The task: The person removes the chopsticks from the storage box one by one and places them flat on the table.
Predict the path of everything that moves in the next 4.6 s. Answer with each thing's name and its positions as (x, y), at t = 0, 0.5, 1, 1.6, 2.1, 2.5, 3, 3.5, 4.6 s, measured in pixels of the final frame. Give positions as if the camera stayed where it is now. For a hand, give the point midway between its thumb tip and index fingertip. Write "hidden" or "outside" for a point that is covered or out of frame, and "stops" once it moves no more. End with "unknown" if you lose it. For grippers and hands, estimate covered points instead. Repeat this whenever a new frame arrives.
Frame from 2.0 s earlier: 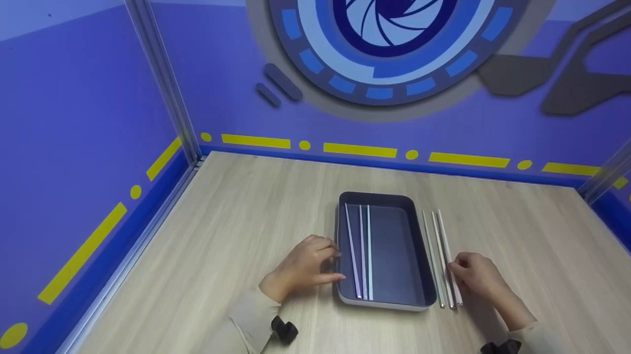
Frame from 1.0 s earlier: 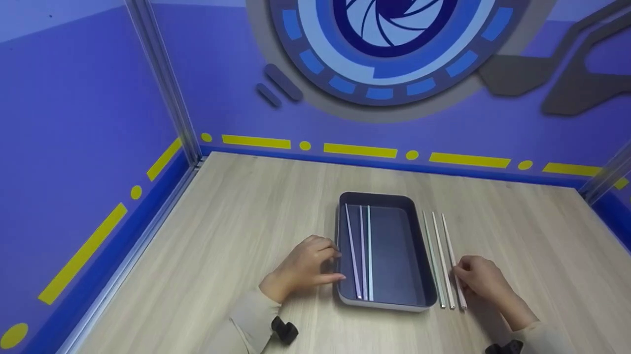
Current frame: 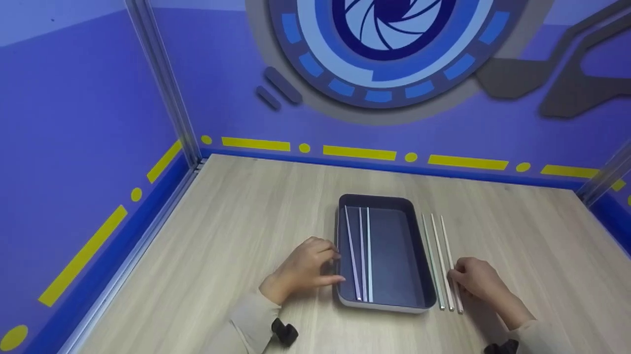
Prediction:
right hand: (457, 279) (456, 279) (457, 276) (454, 263) (448, 255) (445, 252) (435, 248) (425, 249) (400, 254)

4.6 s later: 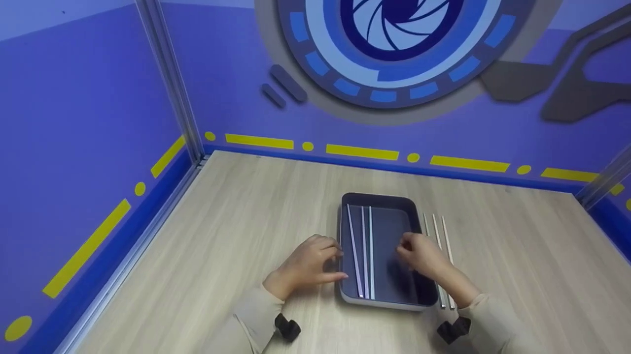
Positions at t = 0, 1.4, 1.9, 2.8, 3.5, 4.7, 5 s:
mint green chopstick: (372, 253) (372, 253) (371, 252) (372, 253) (374, 252) (394, 244) (398, 245)
right hand: (402, 252) (377, 270) (375, 271) (376, 271) (378, 269) (400, 259) (405, 259)

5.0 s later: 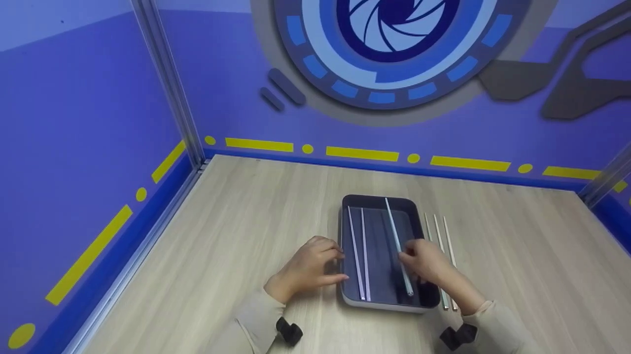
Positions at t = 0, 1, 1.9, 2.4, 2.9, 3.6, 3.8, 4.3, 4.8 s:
mint green chopstick: (398, 247) (419, 247) (440, 248) (449, 252) (454, 257) (460, 260) stops
right hand: (406, 261) (427, 261) (447, 263) (455, 268) (460, 271) (468, 275) (468, 277) stops

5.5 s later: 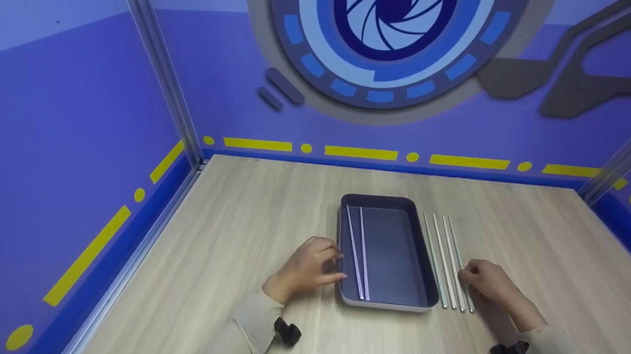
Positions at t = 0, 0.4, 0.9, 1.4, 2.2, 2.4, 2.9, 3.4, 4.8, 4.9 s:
right hand: (466, 280) (467, 277) (466, 266) (458, 253) (438, 244) (433, 242) (419, 243) (405, 250) (377, 270) (375, 270)

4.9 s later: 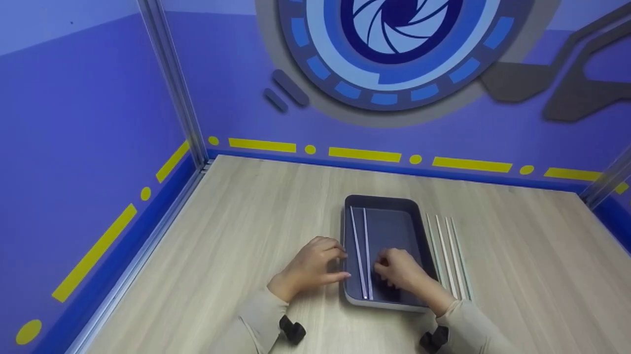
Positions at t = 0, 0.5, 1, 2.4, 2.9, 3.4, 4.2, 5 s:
lavender chopstick: (368, 254) (368, 254) (367, 255) (373, 248) (383, 244) (395, 238) (419, 237) (441, 243)
right hand: (379, 270) (374, 274) (373, 275) (381, 266) (390, 259) (404, 254) (427, 253) (448, 259)

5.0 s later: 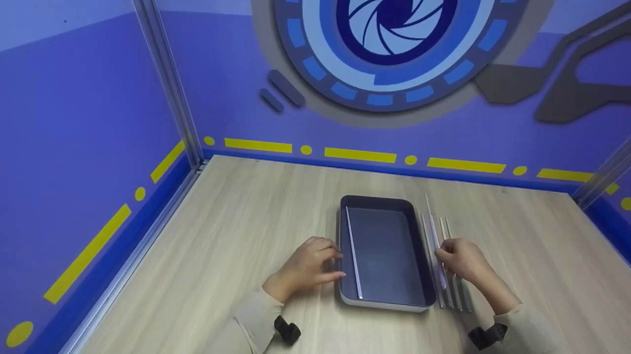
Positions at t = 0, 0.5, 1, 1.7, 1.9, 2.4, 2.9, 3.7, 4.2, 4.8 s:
lavender chopstick: (436, 243) (448, 250) (458, 257) (466, 264) stops
right hand: (442, 259) (454, 267) (467, 274) (475, 281) (474, 282) (472, 282) (472, 281) (470, 281) (473, 275) (465, 262)

